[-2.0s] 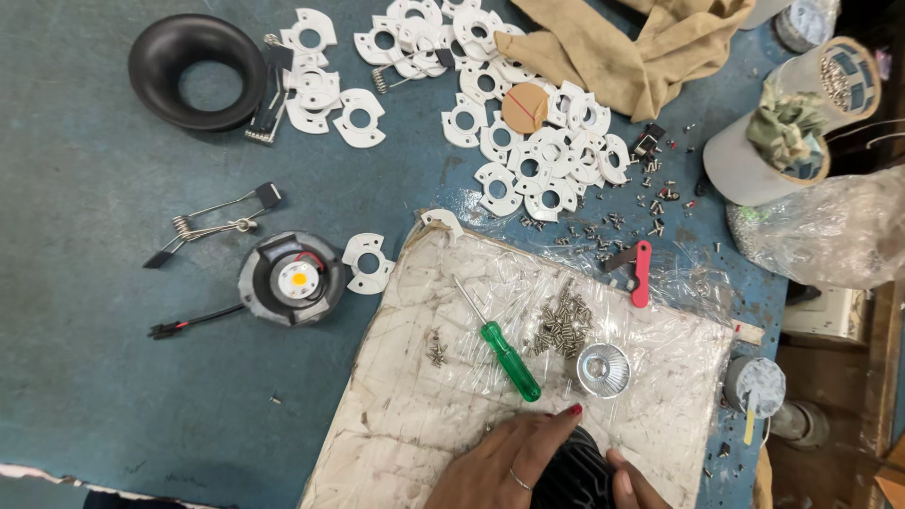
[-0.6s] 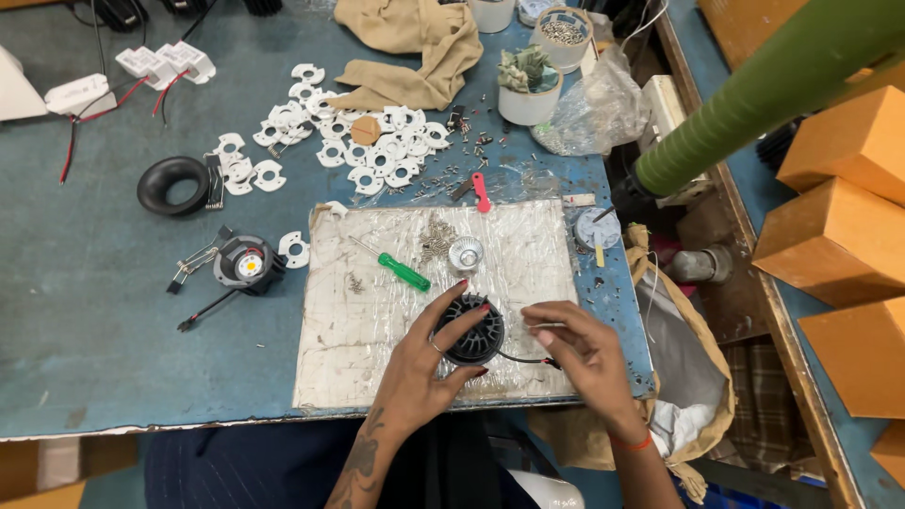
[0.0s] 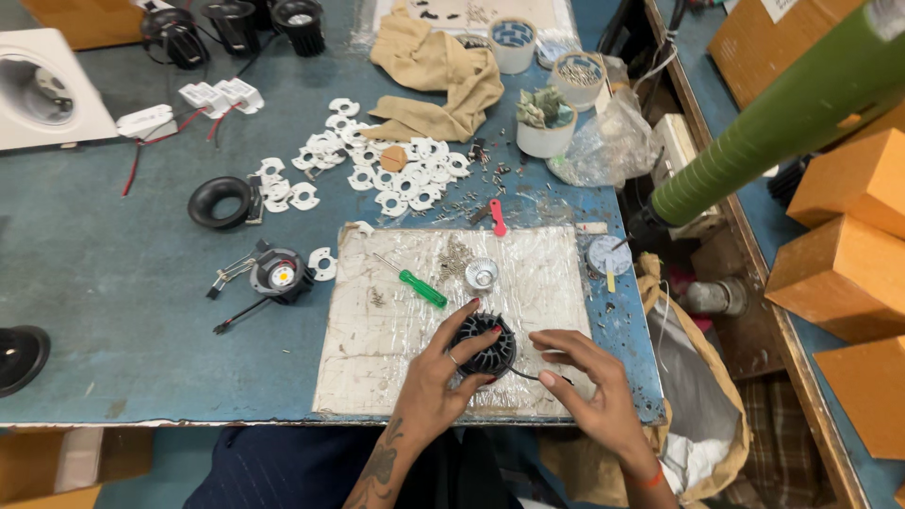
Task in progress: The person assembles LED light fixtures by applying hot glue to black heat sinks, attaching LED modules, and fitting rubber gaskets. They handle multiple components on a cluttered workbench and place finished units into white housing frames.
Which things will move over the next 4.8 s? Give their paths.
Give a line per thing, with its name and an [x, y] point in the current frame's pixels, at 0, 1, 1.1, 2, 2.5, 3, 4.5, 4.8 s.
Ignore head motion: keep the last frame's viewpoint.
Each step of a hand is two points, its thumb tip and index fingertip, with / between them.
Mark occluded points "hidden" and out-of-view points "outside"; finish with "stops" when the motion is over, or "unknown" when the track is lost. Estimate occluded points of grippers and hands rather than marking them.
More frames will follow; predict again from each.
large green electric screwdriver: [771, 120] [771, 120] [771, 120] [771, 120] [771, 120] [745, 134] [686, 254] [578, 350]
small metal screw: hidden hidden hidden hidden hidden hidden [426, 361] [459, 377]
left hand: [493, 383]/[497, 331] [504, 370]/[487, 328] [503, 371]/[486, 326] [504, 379]/[476, 314] [389, 284]/[395, 272] [434, 283]/[437, 281] [424, 366]/[426, 352] [450, 384]/[451, 373]
right hand: [541, 373]/[533, 336] [535, 356]/[529, 347] [507, 327]/[510, 321] [527, 330]/[526, 275] [708, 252]/[754, 232] [736, 160]/[759, 108] [801, 269]/[634, 239] [652, 367]/[550, 299]

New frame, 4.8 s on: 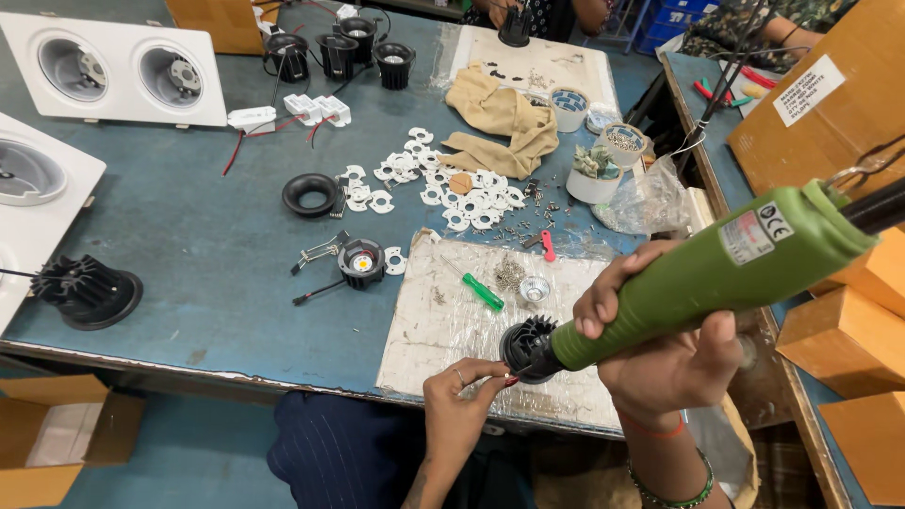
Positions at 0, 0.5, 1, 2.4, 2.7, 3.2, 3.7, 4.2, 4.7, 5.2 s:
large green electric screwdriver: [700, 280] [683, 287] [697, 301] [712, 336] [681, 333] [717, 334] [769, 342] [768, 344] [773, 343] [742, 343]
small metal screw: [509, 375] [516, 377] hidden hidden hidden hidden hidden hidden [552, 401] [549, 398]
left hand: [501, 380]/[502, 370] [508, 381]/[506, 371] [517, 386]/[512, 375] [549, 374]/[545, 346] [545, 376]/[545, 347] [547, 375]/[544, 345] [549, 382]/[551, 377] [544, 384]/[546, 377] [540, 403]/[526, 393] [540, 402]/[516, 384]
right hand: [735, 316]/[635, 283] [707, 325]/[623, 286] [715, 340]/[631, 297] [704, 378]/[652, 323] [673, 374]/[629, 319] [709, 378]/[655, 323] [760, 389]/[690, 333] [761, 390]/[691, 334] [780, 395]/[689, 336] [754, 394]/[668, 337]

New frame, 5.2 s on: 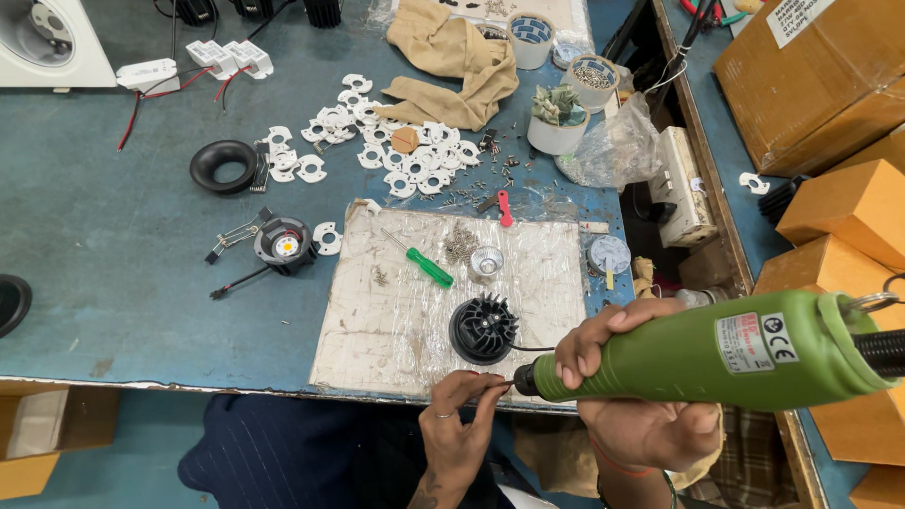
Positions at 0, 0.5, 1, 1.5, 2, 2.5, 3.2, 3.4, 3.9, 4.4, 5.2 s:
large green electric screwdriver: [700, 353] [705, 351] [713, 345] [697, 341] [688, 346] [678, 355] [673, 357] [673, 357] [672, 358] [669, 352] [678, 356]
left hand: [497, 387]/[469, 372] [507, 385]/[489, 372] [508, 373]/[489, 367] [508, 357]/[494, 338] [509, 357]/[495, 335] stops
right hand: [712, 409]/[624, 328] [727, 406]/[634, 324] [723, 400]/[635, 321] [701, 391]/[627, 313] [688, 396]/[620, 318] [672, 400]/[613, 315] [663, 401]/[607, 315] [661, 403]/[604, 315] [659, 405]/[607, 316] [654, 396]/[606, 311] [667, 403]/[613, 321]

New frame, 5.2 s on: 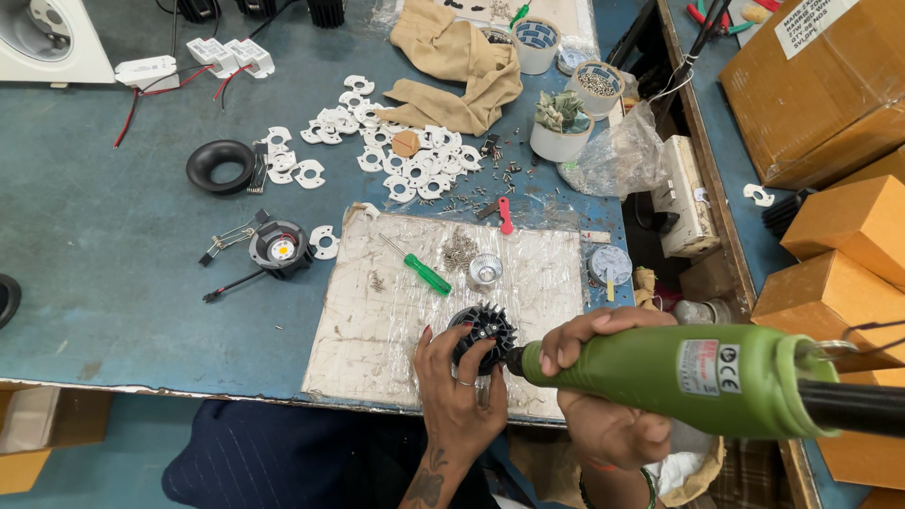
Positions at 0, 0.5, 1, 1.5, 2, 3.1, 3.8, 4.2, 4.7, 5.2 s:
large green electric screwdriver: [672, 373] [654, 364] [637, 358] [614, 341] [612, 351] [636, 362] [613, 348] [611, 342] [784, 330] [735, 311]
left hand: [495, 368]/[486, 339] [496, 368]/[487, 338] [501, 368]/[488, 339] [496, 366]/[484, 340] [497, 366]/[485, 340] [499, 365]/[484, 340] [496, 365]/[485, 341] [495, 367]/[483, 338] [499, 381]/[470, 301] [487, 387]/[482, 322]
right hand: [659, 423]/[607, 334] [642, 412]/[597, 321] [616, 408]/[580, 318] [608, 390]/[567, 311] [599, 403]/[567, 315] [627, 411]/[589, 321] [606, 397]/[566, 318] [619, 390]/[566, 313] [842, 391]/[706, 312] [756, 361]/[661, 302]

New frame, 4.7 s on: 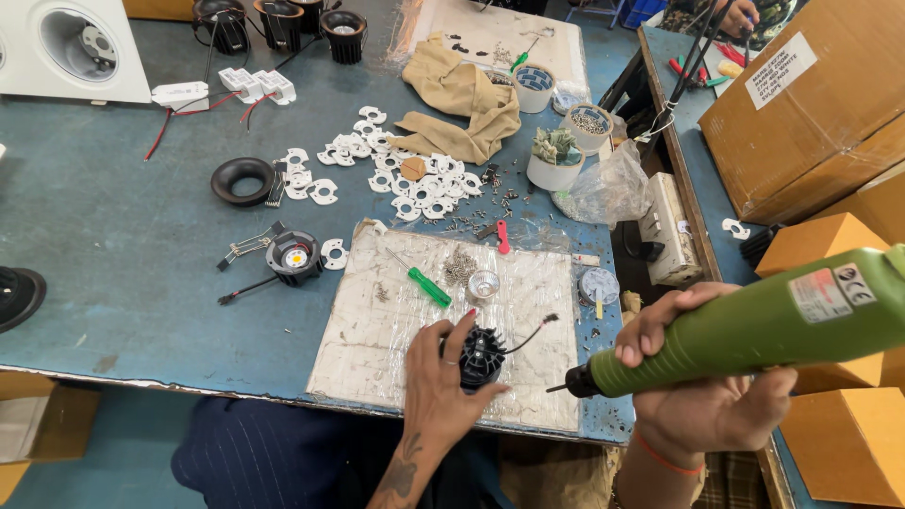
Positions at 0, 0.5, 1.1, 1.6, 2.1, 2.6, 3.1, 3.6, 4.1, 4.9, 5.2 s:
large green electric screwdriver: [749, 328] [710, 313] [660, 313] [665, 312] [681, 314] [689, 317] [683, 331] [686, 318] [660, 340] [652, 343] [663, 349]
left hand: [499, 389]/[474, 311] [487, 394]/[484, 331] [465, 385]/[483, 349] [469, 379]/[480, 335] [452, 291]/[454, 289] [452, 281]/[451, 281] [425, 277]/[432, 273] [450, 381]/[448, 375] [468, 399]/[466, 391] [477, 398]/[475, 388] [491, 391]/[471, 367]
right hand: [797, 377]/[685, 316] [727, 354]/[647, 309] [695, 347]/[631, 302] [696, 347]/[630, 301] [700, 354]/[631, 300] [705, 357]/[630, 305] [708, 367]/[634, 305] [711, 364]/[625, 301] [694, 391]/[603, 325] [695, 391]/[603, 328] [705, 395]/[621, 327]

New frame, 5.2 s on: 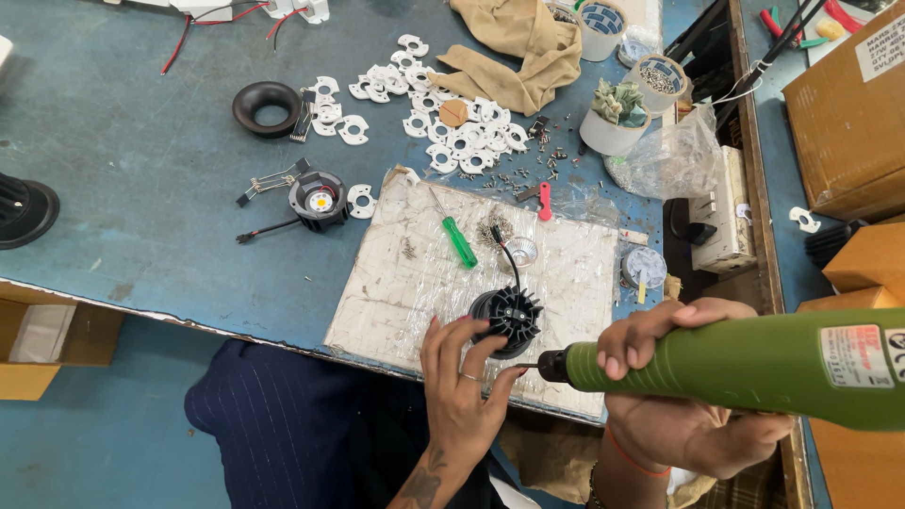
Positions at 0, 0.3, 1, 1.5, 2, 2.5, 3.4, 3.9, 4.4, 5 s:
large green electric screwdriver: [742, 363] [738, 363] [683, 363] [676, 362] [675, 364] [677, 365] [650, 350] [656, 349] [669, 366] [632, 349]
left hand: [518, 369]/[500, 343] [518, 357]/[491, 317] [508, 348]/[481, 303] [491, 358]/[484, 342] [499, 375]/[496, 350] [507, 378]/[499, 349] [507, 365]/[516, 295] [503, 357]/[525, 299] stops
right hand: [796, 430]/[688, 327] [786, 432]/[689, 319] [667, 416]/[632, 310] [665, 416]/[628, 307] [658, 418]/[628, 310] [652, 414]/[622, 310] [628, 396]/[605, 304] [635, 394]/[605, 305] [655, 416]/[606, 312] [616, 377]/[578, 302]

